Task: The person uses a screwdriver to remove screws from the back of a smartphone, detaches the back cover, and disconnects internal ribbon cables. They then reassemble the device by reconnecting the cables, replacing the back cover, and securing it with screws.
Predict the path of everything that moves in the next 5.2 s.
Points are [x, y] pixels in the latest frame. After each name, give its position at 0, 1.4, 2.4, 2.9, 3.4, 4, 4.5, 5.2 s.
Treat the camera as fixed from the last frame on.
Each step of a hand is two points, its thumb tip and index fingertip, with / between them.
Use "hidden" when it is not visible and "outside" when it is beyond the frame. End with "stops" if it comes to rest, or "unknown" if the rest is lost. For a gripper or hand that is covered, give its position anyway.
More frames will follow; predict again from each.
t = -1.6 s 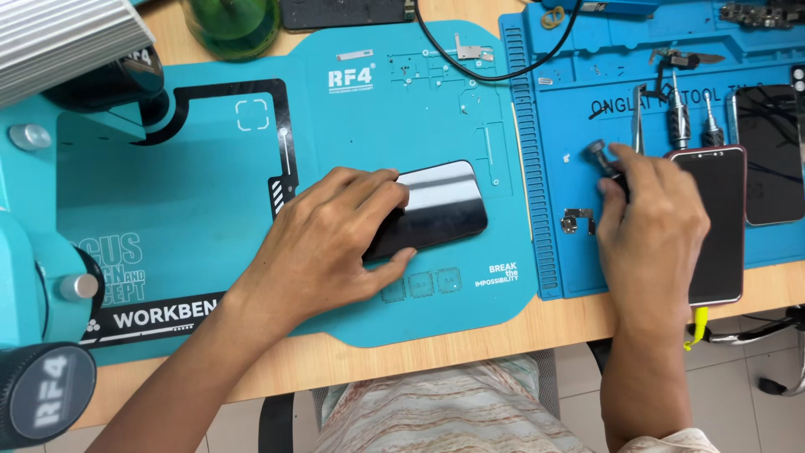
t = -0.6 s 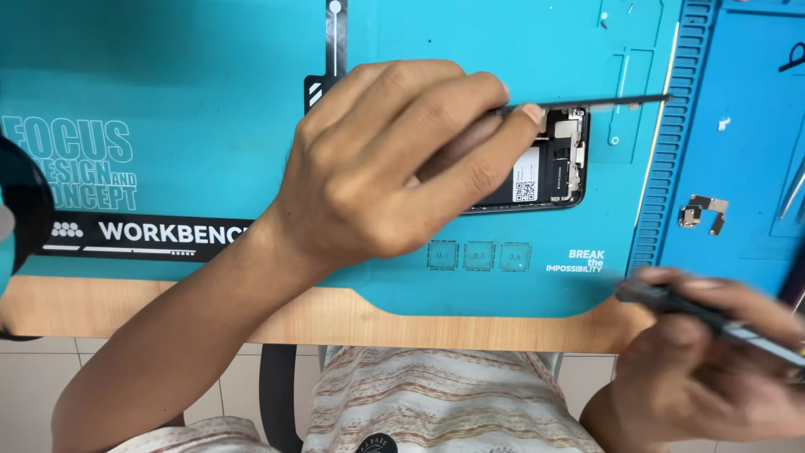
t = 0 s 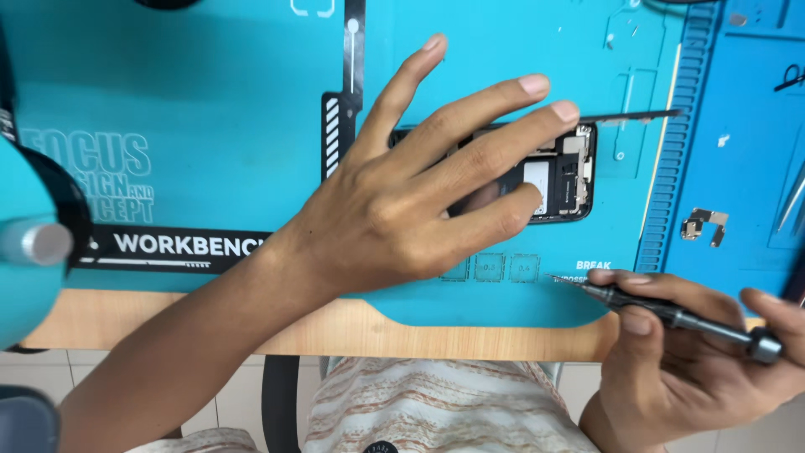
black smartphone: [493, 171] [500, 174] [501, 175] [501, 176] [500, 175] [500, 176] [500, 174] [473, 172]
grey precision screwdriver: [673, 316] [679, 185] [683, 190] [681, 193] [681, 193] [681, 194] [693, 190] [616, 153]
left hand: [542, 190]/[513, 211] [534, 182]/[495, 208] [528, 176]/[498, 207] [525, 176]/[495, 211] [524, 175]/[493, 209] [528, 181]/[494, 209] [515, 169]/[509, 188] [444, 124]/[471, 112]
right hand: [646, 305]/[747, 309] [660, 163]/[761, 134] [663, 165]/[719, 156] [659, 170]/[656, 181] [658, 173]/[660, 180] [658, 173]/[647, 184] [680, 173]/[780, 137] [576, 158]/[683, 123]

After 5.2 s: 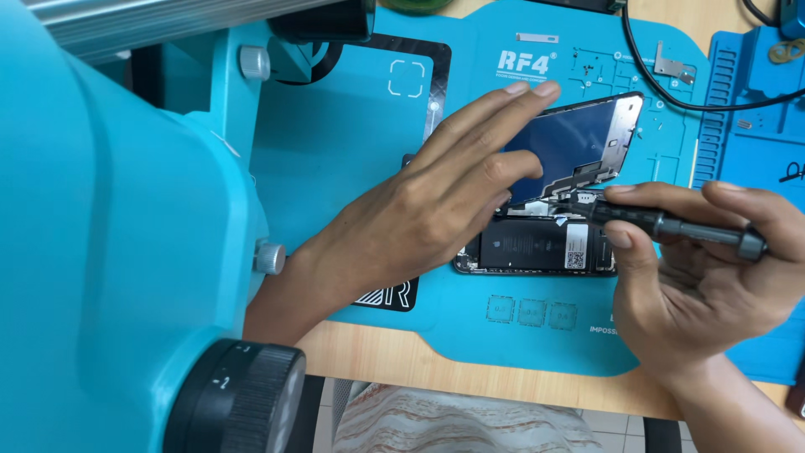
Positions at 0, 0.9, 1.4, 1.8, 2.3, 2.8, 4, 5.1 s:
black smartphone: [538, 229] [537, 232] [534, 230] [534, 230] [531, 232] [522, 246] [525, 248] [531, 245]
grey precision screwdriver: [657, 224] [596, 212] [593, 210] [591, 207] [565, 203] [521, 187] [517, 185] [543, 194]
left hand: [515, 189]/[542, 183] [524, 207]/[556, 179] [523, 214]/[550, 182] [526, 216]/[552, 180] [509, 191]/[551, 166] [499, 214]/[504, 144] [491, 212]/[498, 151] [484, 213]/[501, 161]
right hand: [621, 225]/[713, 208] [561, 224]/[631, 191] [559, 217]/[629, 185] [557, 214]/[626, 186] [571, 208]/[570, 175] [527, 224]/[531, 177] [520, 204]/[554, 151] [551, 215]/[567, 206]

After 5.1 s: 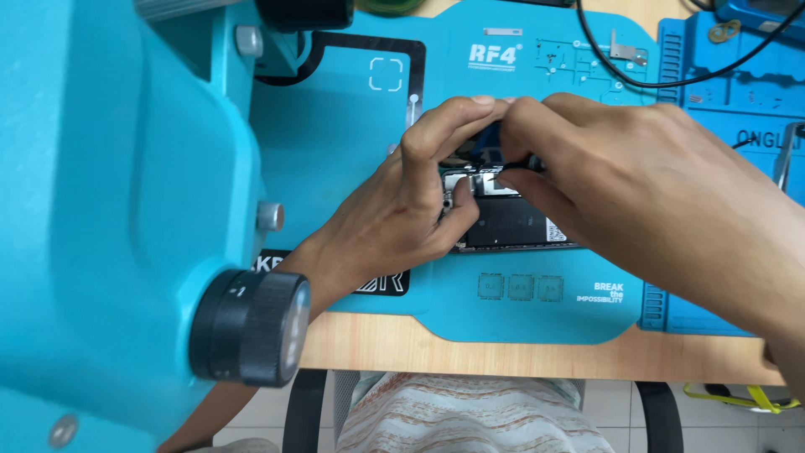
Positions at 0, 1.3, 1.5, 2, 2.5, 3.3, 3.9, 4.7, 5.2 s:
black smartphone: [516, 206] [560, 198] [560, 198] [560, 199] [555, 200] [546, 192] [532, 200] stops
grey precision screwdriver: [523, 164] outside outside outside outside [802, 169] [638, 189] [632, 192] [627, 193]
left hand: [471, 187]/[481, 124] [501, 197]/[525, 160] [500, 196]/[526, 161] [500, 196]/[526, 164] [499, 200]/[522, 170] [518, 197]/[524, 181] [525, 203]/[513, 192] [523, 192]/[504, 200] [523, 197]/[504, 200]
right hand: [532, 183]/[545, 172] outside outside outside outside outside [648, 192]/[697, 182] [638, 197]/[686, 185] [634, 195]/[682, 185]

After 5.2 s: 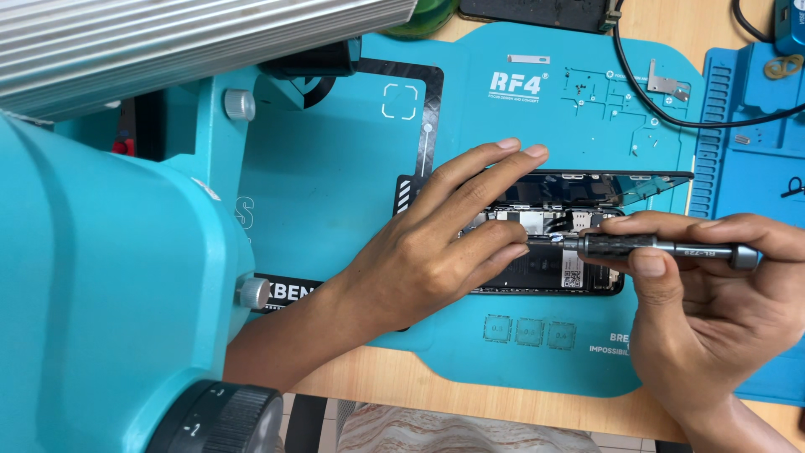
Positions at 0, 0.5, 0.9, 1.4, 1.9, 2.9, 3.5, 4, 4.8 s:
black smartphone: [538, 249] [540, 249] [541, 249] [540, 249] [539, 250] [530, 260] stops
grey precision screwdriver: [644, 248] [646, 247] [676, 243] [634, 229] [629, 226] [569, 199] [576, 207] [581, 201] [578, 208]
left hand: [528, 243]/[508, 244] [529, 243]/[508, 244] [521, 227]/[532, 219] [492, 215]/[542, 211] [488, 217]/[541, 209] [488, 225]/[532, 192] [484, 229]/[532, 184] stops
right hand: [652, 252]/[708, 247] [658, 251]/[711, 247] [680, 245]/[747, 230] [623, 234]/[690, 205] [619, 226]/[674, 205] [553, 226]/[603, 212] [559, 233]/[608, 204] [557, 229]/[621, 209] [566, 223]/[612, 217]

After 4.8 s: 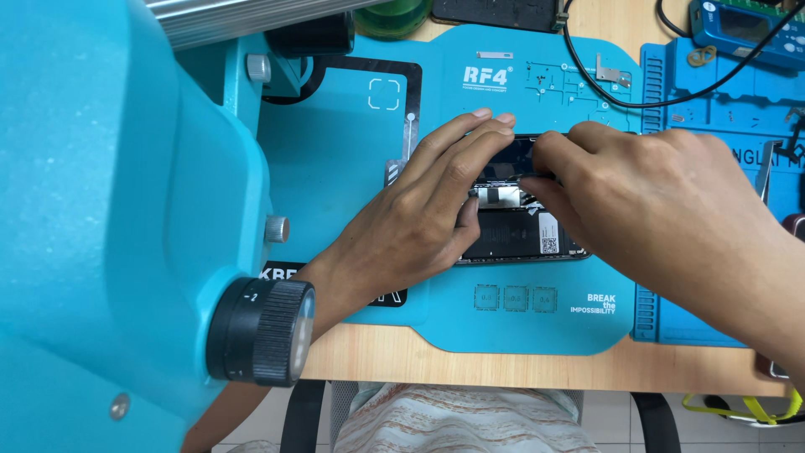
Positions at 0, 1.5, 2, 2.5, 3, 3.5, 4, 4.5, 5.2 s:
black smartphone: [514, 219] [541, 222] [516, 222] [513, 221] [512, 220] [518, 221] [591, 267] outside [536, 433]
grey precision screwdriver: [548, 177] [687, 239] [687, 239] [687, 239] [687, 239] [687, 239] [687, 239] [687, 239] hidden
left hand: [468, 197]/[510, 144] [473, 263]/[525, 231] [473, 281]/[514, 152] [459, 283]/[497, 163] [456, 271]/[444, 235] [464, 264]/[483, 195] [550, 263]/[538, 222] outside [524, 449]/[520, 416]
right hand: [539, 191]/[578, 182] [547, 308]/[548, 208] [532, 272]/[520, 201] [530, 263]/[520, 218] [536, 270]/[517, 220] [539, 275]/[542, 190] [558, 307]/[661, 306] outside [578, 434]/[581, 422]

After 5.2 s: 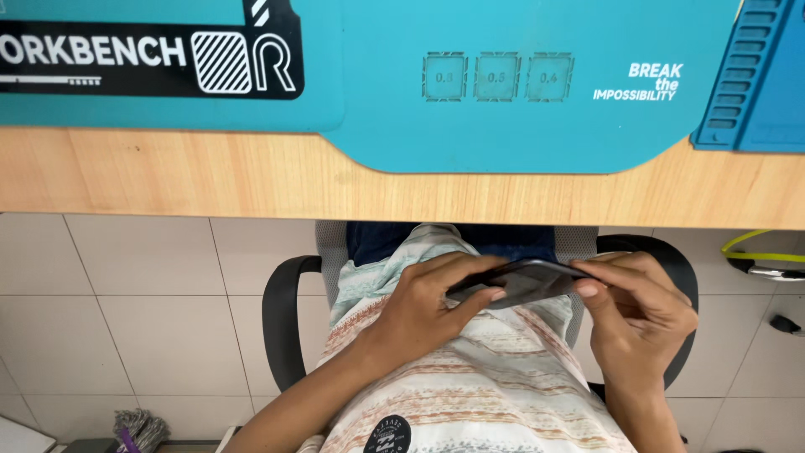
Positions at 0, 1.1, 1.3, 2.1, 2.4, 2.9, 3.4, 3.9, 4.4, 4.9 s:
black smartphone: [522, 282] [512, 255] [509, 256] [499, 260] [495, 261] [501, 272] [508, 284] [527, 264] [536, 266] hidden
left hand: [502, 299]/[504, 264] [499, 256]/[510, 245] [499, 254]/[509, 239] [455, 266]/[456, 261] [474, 269]/[484, 254] [480, 272]/[488, 256] [496, 294]/[483, 262] [519, 286]/[511, 262] [466, 264]/[465, 267] [473, 281]/[486, 254]
right hand: [577, 283]/[583, 270] [532, 259]/[538, 252] [534, 261]/[542, 250] [548, 281]/[566, 247] [519, 269]/[516, 269] [545, 265]/[544, 248] [538, 266]/[538, 269] [554, 277]/[548, 270] [579, 275]/[610, 301] [546, 276]/[549, 271]

